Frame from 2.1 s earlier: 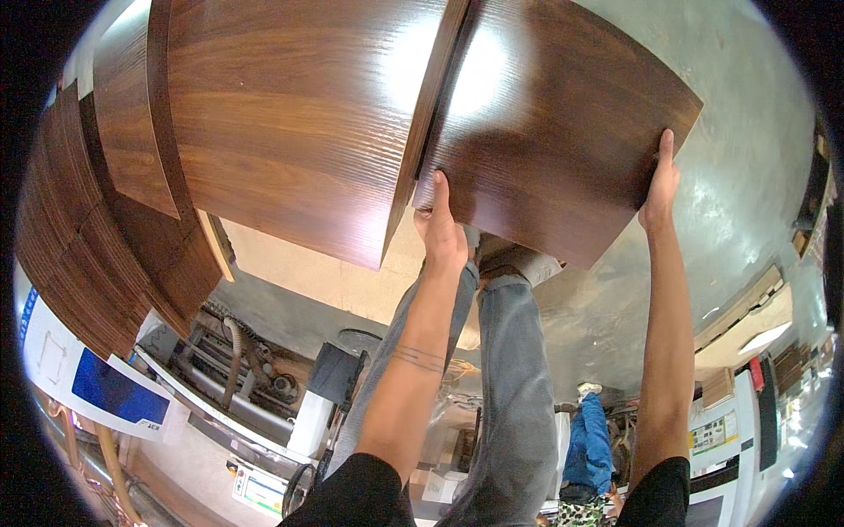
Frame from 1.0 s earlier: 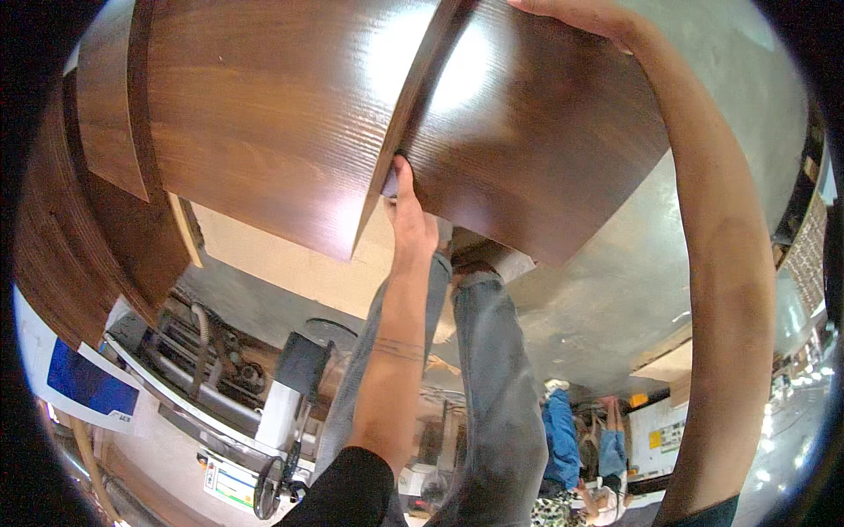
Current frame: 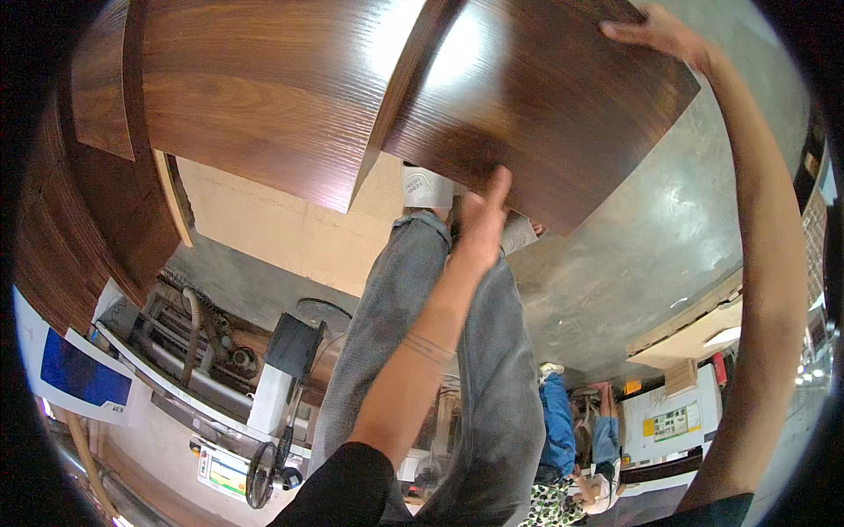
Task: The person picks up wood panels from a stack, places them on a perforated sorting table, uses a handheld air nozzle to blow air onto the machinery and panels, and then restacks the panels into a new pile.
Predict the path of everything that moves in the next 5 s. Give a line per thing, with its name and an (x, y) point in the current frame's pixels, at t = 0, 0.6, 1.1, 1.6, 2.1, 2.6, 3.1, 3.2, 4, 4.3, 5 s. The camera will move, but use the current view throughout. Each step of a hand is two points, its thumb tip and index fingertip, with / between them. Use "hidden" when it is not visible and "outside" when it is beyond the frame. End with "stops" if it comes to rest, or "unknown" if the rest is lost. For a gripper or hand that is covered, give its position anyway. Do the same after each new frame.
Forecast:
dark walnut wood panel: (541, 99) (530, 107) (501, 93) (492, 112) (533, 126) (533, 126) (533, 126) (533, 126) hidden hidden hidden
left hand: (504, 166)/(508, 189) (543, 188)/(532, 208) (469, 212)/(465, 187) (315, 261)/(316, 253) (380, 471)/(383, 461) (321, 476)/(322, 460) (326, 435)/(329, 424) (279, 429)/(282, 418) (268, 372)/(266, 372) (194, 364)/(195, 363) (137, 383)/(137, 378)
right hand: (602, 37)/(605, 22) (625, 57)/(641, 51) (657, 110)/(636, 106) (634, 113)/(608, 110) (585, 404)/(584, 387) (583, 455)/(575, 411) (201, 401)/(215, 373) (194, 396)/(203, 373) (140, 351)/(144, 345) (120, 308)/(123, 314) (109, 327)/(110, 322)

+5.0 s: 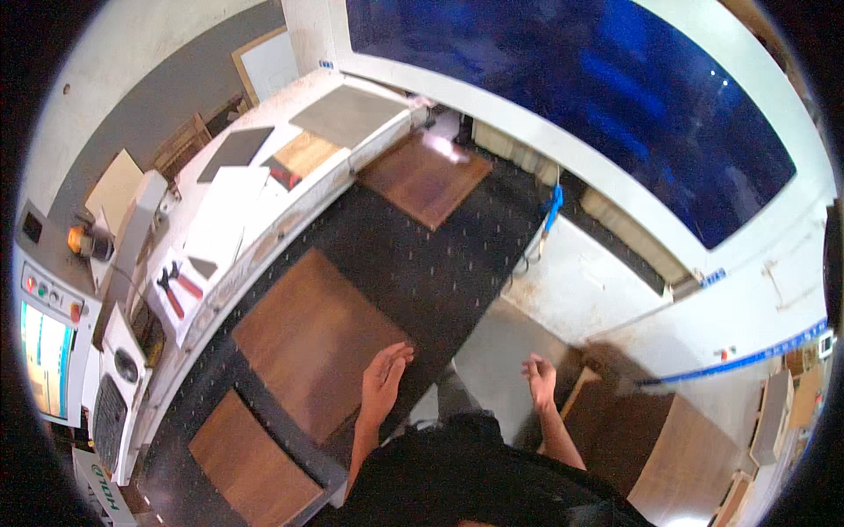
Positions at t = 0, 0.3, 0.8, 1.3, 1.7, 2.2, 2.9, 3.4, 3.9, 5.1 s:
square brown wood panel: (425, 177) (425, 177) (429, 163) (418, 188) (425, 189) (408, 259) (252, 486) (248, 468) stops
square brown wood panel: (320, 343) (320, 343) (320, 343) (320, 343) (320, 343) (320, 343) (320, 343) (320, 343) (314, 346) (434, 216)
left hand: (399, 360)/(401, 345) (423, 277)/(423, 273) (427, 243)/(408, 244) (415, 248)/(389, 252) (413, 243)/(398, 252) (396, 326)/(387, 322) outside (271, 526)/(264, 526) (311, 420)/(292, 419) (417, 294)/(393, 285)
right hand: (526, 358)/(525, 359) (496, 212)/(507, 205) (482, 183)/(485, 173) (489, 213)/(490, 208) (487, 200)/(486, 202) (501, 244)/(501, 242) (292, 445)/(296, 442) (375, 384)/(366, 358) (387, 402)/(389, 379) (495, 211)/(503, 218)

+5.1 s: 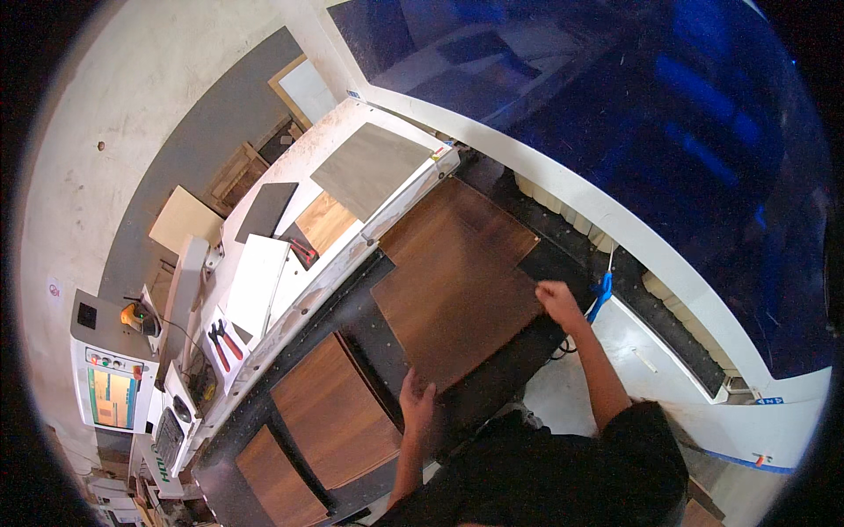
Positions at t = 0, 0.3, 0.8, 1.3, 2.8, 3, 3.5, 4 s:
square brown wood panel: (456, 303) (455, 259) (464, 240) (487, 208) (478, 207) (476, 211) (473, 198) (482, 203)
left hand: (431, 382)/(412, 366) (443, 336)/(424, 324) (469, 319)/(432, 294) (504, 272)/(470, 251) (514, 267)/(476, 251) (511, 265)/(473, 249) (509, 265)/(467, 249) (502, 263)/(472, 261)
right hand: (537, 289)/(546, 297) (534, 244)/(544, 231) (506, 274)/(535, 256) (527, 232)/(550, 221) (530, 232)/(557, 224) (532, 228)/(555, 225) (522, 234)/(544, 225) (515, 229)/(541, 223)

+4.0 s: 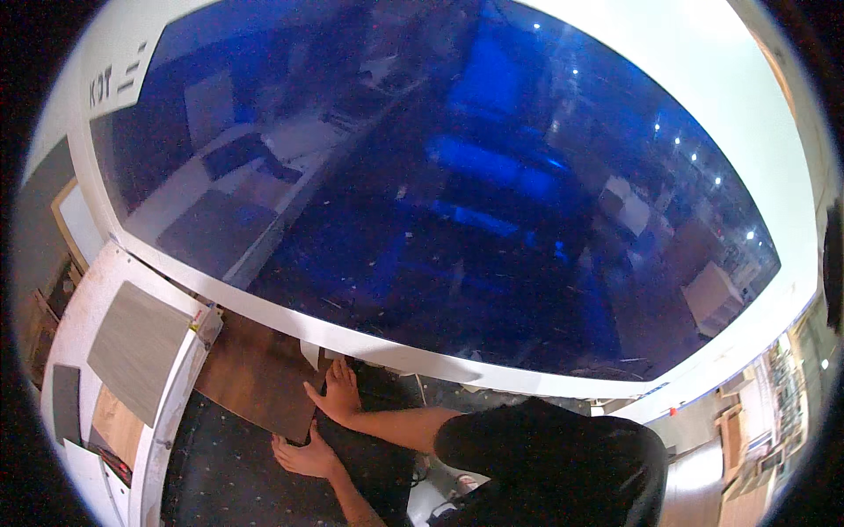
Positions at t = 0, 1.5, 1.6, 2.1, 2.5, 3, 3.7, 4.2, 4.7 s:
square brown wood panel: (261, 373) (277, 378) stops
blue air blow gun: (433, 420) (433, 420) (433, 420) (433, 420) (433, 420) (433, 420) (426, 421) (473, 505) (647, 457)
left hand: (308, 424)/(278, 435) (373, 478)/(335, 475) (376, 480)/(334, 476) (374, 484)/(336, 478) (391, 479)/(357, 470) (407, 484)/(386, 463) (409, 487)/(398, 467) (411, 487)/(400, 469) (403, 492)/(393, 473)
right hand: (306, 383)/(331, 364) (663, 404)/(664, 405) (663, 403)/(667, 404) (654, 408)/(658, 405) (473, 489)/(467, 487) (425, 508)/(417, 501) (409, 395)/(414, 387) (442, 473)/(441, 478) (622, 427)/(598, 438)

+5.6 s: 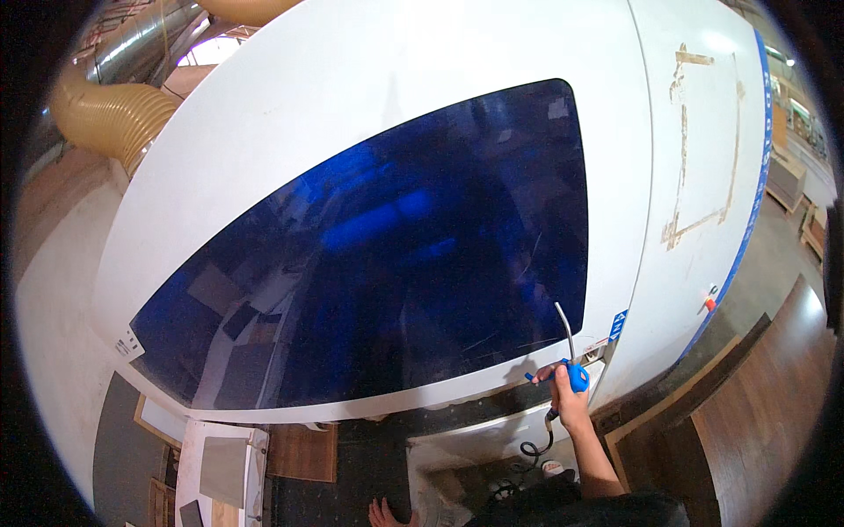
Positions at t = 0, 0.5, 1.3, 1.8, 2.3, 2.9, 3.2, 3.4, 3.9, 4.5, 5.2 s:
blue air blow gun: (575, 377) (584, 330) (584, 323) (619, 319) (609, 340) (546, 393) (513, 437) (515, 434) (519, 446) (514, 456) (463, 466)
right hand: (558, 365)/(544, 376) (554, 339)/(544, 352) (564, 337)/(551, 344) (598, 329)/(584, 333) (582, 360)/(574, 365) (531, 398)/(534, 402) (509, 447)/(522, 432) (509, 444)/(517, 430) (514, 454)/(525, 441) (511, 467)/(517, 455) (465, 475)/(477, 465)

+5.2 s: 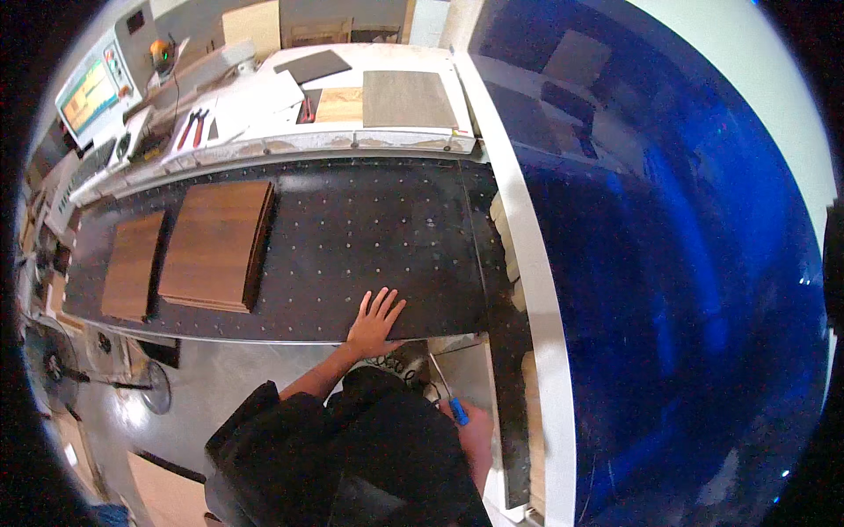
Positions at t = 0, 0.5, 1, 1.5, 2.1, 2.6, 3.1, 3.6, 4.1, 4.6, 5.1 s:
square brown wood panel: (452, 196) (452, 196) (452, 196) (452, 196) (452, 196) (452, 196) (452, 196) (452, 196) (418, 202) (402, 226) (349, 233)
blue air blow gun: (459, 412) (434, 380) (435, 334) (398, 347) (412, 336) (500, 326) (514, 313) (485, 322) stops
left hand: (404, 343)/(402, 299) (414, 346)/(427, 303) (417, 345)/(429, 310) (415, 336)/(428, 312) (417, 343)/(430, 312) (405, 299)/(407, 280) (405, 291)/(409, 276) (407, 292)/(411, 279) (379, 239)/(359, 222) (334, 267)/(325, 261) (305, 275)/(299, 266)
right hand: (442, 404)/(451, 409) (418, 374)/(430, 381) (420, 333)/(435, 341) (385, 345)/(400, 347) (399, 333)/(416, 341) (485, 322)/(490, 344) (507, 303)/(496, 317) (484, 333)/(502, 329) (464, 228)/(481, 224) (452, 274)/(461, 273) (397, 264)/(396, 255)

